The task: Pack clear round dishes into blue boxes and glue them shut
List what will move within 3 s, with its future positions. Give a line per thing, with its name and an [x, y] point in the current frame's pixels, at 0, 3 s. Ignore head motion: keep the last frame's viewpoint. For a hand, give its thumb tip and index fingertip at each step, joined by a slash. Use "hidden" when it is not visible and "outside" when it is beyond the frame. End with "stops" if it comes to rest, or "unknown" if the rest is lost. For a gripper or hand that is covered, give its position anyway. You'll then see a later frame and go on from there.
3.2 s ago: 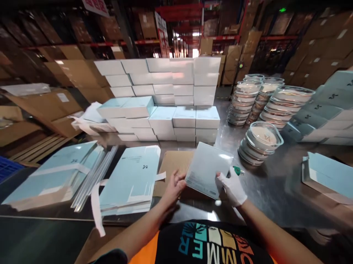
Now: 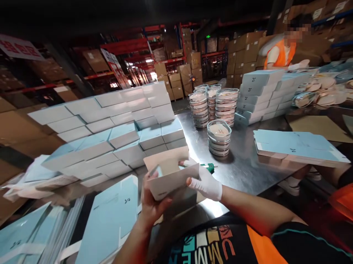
light blue box: [172, 180] [183, 187]
left hand: [171, 193]/[152, 173] [165, 181]/[158, 174]

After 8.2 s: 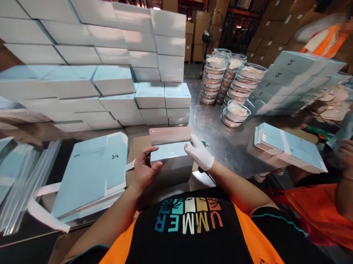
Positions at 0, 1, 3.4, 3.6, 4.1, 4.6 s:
light blue box: [172, 158] [177, 153] [147, 86] stops
light blue box: [93, 172] [93, 172] [201, 152] [206, 149] [206, 158] [170, 156]
left hand: [162, 161]/[155, 150] [157, 155]/[145, 139] [187, 142]/[181, 141] [199, 144]/[178, 127] [190, 158]/[175, 141] [156, 149]/[146, 140]
right hand: [179, 143]/[178, 138] [184, 152]/[185, 149] unknown

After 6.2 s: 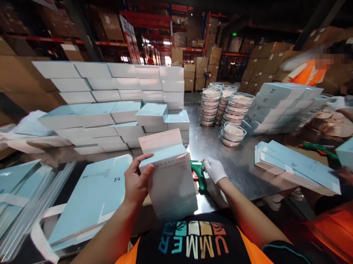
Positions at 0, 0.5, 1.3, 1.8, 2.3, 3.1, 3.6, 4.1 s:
light blue box: [168, 178] [181, 182] [180, 176] [175, 176] [225, 150] [185, 167] [186, 170] [188, 183]
clear round dish: [233, 132] [233, 132] [233, 131] [227, 142] [225, 149] [220, 167] [206, 153] [190, 171]
left hand: [154, 162]/[152, 156] [167, 168]/[155, 158] [177, 176]/[173, 148] [167, 174]/[167, 154] [205, 164]/[208, 159] [172, 178]/[168, 170] [173, 188]/[174, 180] [171, 198]/[165, 173]
right hand: [199, 158]/[201, 164] [185, 174]/[187, 155] [230, 125]/[233, 128] [226, 150]/[224, 150] [229, 163]/[227, 163] [245, 153]/[243, 162] [206, 172]/[224, 146] [196, 184]/[206, 154]

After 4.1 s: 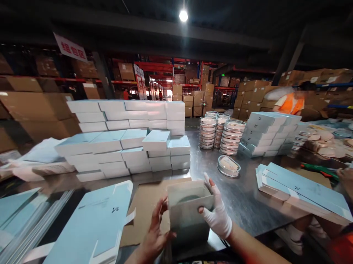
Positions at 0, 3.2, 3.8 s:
light blue box: [189, 211] [176, 204] [174, 205]
left hand: [171, 231]/[165, 200] [165, 195]/[162, 188] [166, 203]/[163, 195]
right hand: [198, 211]/[205, 178] [195, 180]/[193, 181] [185, 202]/[185, 192]

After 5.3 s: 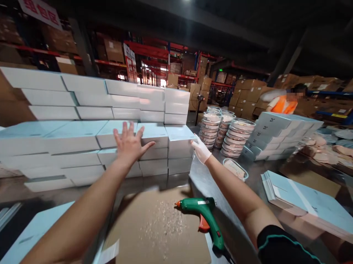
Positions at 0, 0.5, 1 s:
left hand: [155, 139]/[144, 127] [147, 141]/[138, 127] [119, 137]/[123, 130]

